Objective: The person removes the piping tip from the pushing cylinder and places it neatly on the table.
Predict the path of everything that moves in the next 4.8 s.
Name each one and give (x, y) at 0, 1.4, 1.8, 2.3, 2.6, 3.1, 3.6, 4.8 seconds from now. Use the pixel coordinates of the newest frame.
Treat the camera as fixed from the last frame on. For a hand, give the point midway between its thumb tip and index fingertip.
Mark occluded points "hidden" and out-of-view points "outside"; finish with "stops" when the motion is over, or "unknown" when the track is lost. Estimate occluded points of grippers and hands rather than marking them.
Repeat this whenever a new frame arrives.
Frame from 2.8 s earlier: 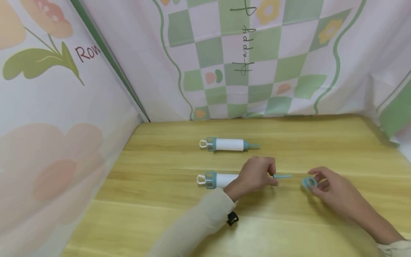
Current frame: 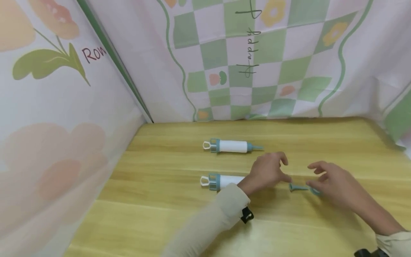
teal piping tip: (258, 148) (258, 148) (258, 148) (258, 148) (258, 148) (258, 148) (258, 147) (265, 140)
teal screw ring: (250, 147) (250, 147) (250, 147) (250, 147) (250, 147) (250, 147) (250, 146) (255, 140)
left hand: (297, 173) (219, 143) (211, 143) (218, 144) (222, 143) (224, 145) (227, 147) (229, 139)
right hand: (315, 175) (299, 146) (295, 142) (283, 144) (276, 143) (264, 145) (258, 147) (264, 139)

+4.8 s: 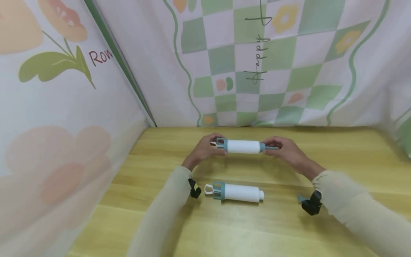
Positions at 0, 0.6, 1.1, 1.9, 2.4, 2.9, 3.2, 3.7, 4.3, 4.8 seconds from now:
teal piping tip: (272, 148) (279, 144) (279, 146) (280, 152) (277, 150) (280, 151) (279, 151) (277, 150) (277, 152) (278, 154)

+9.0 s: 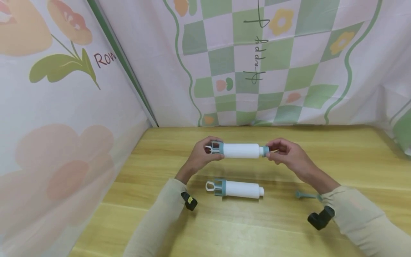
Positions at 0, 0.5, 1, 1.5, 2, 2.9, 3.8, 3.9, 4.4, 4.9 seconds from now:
teal screw ring: (266, 151) (269, 151) (273, 151) (276, 151) (278, 152) (278, 155) (277, 155) (278, 155) (277, 158) (275, 160)
right hand: (275, 150) (279, 150) (284, 150) (287, 151) (288, 152) (287, 154) (288, 154) (288, 154) (288, 156) (286, 159)

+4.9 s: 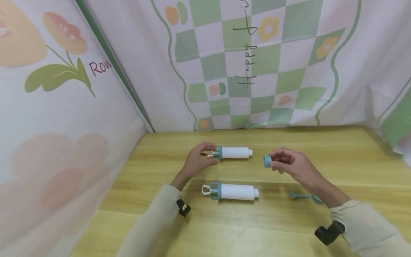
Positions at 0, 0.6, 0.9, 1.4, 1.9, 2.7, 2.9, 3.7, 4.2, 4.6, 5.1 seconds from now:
teal screw ring: (267, 161) (267, 163) (265, 165) (261, 166) (258, 167) (256, 168) (254, 167) (252, 169) (253, 170) stops
left hand: (226, 154) (241, 158) (246, 161) (259, 164) (262, 167) (263, 168) (260, 167) (258, 169) (260, 169) stops
right hand: (278, 160) (278, 162) (276, 163) (273, 164) (270, 165) (270, 165) (274, 167) (276, 171) stops

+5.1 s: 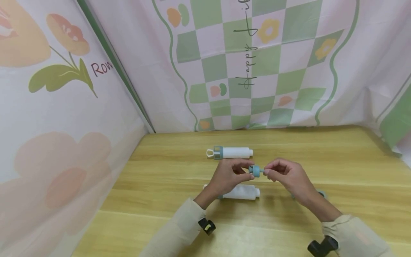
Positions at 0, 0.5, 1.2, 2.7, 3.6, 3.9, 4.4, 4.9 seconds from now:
teal piping tip: (261, 171) (250, 171) (249, 170) (257, 165) (263, 152) (267, 149) (278, 143) (288, 146)
teal screw ring: (256, 171) (256, 173) (255, 171) (268, 164) (295, 149) (300, 147) (304, 145) (306, 148)
left hand: (263, 170) (263, 171) (263, 171) (262, 165) (266, 155) (272, 152) (282, 145) (291, 148)
right hand: (274, 171) (273, 172) (267, 170) (279, 162) (304, 148) (309, 147) (312, 145) (312, 148)

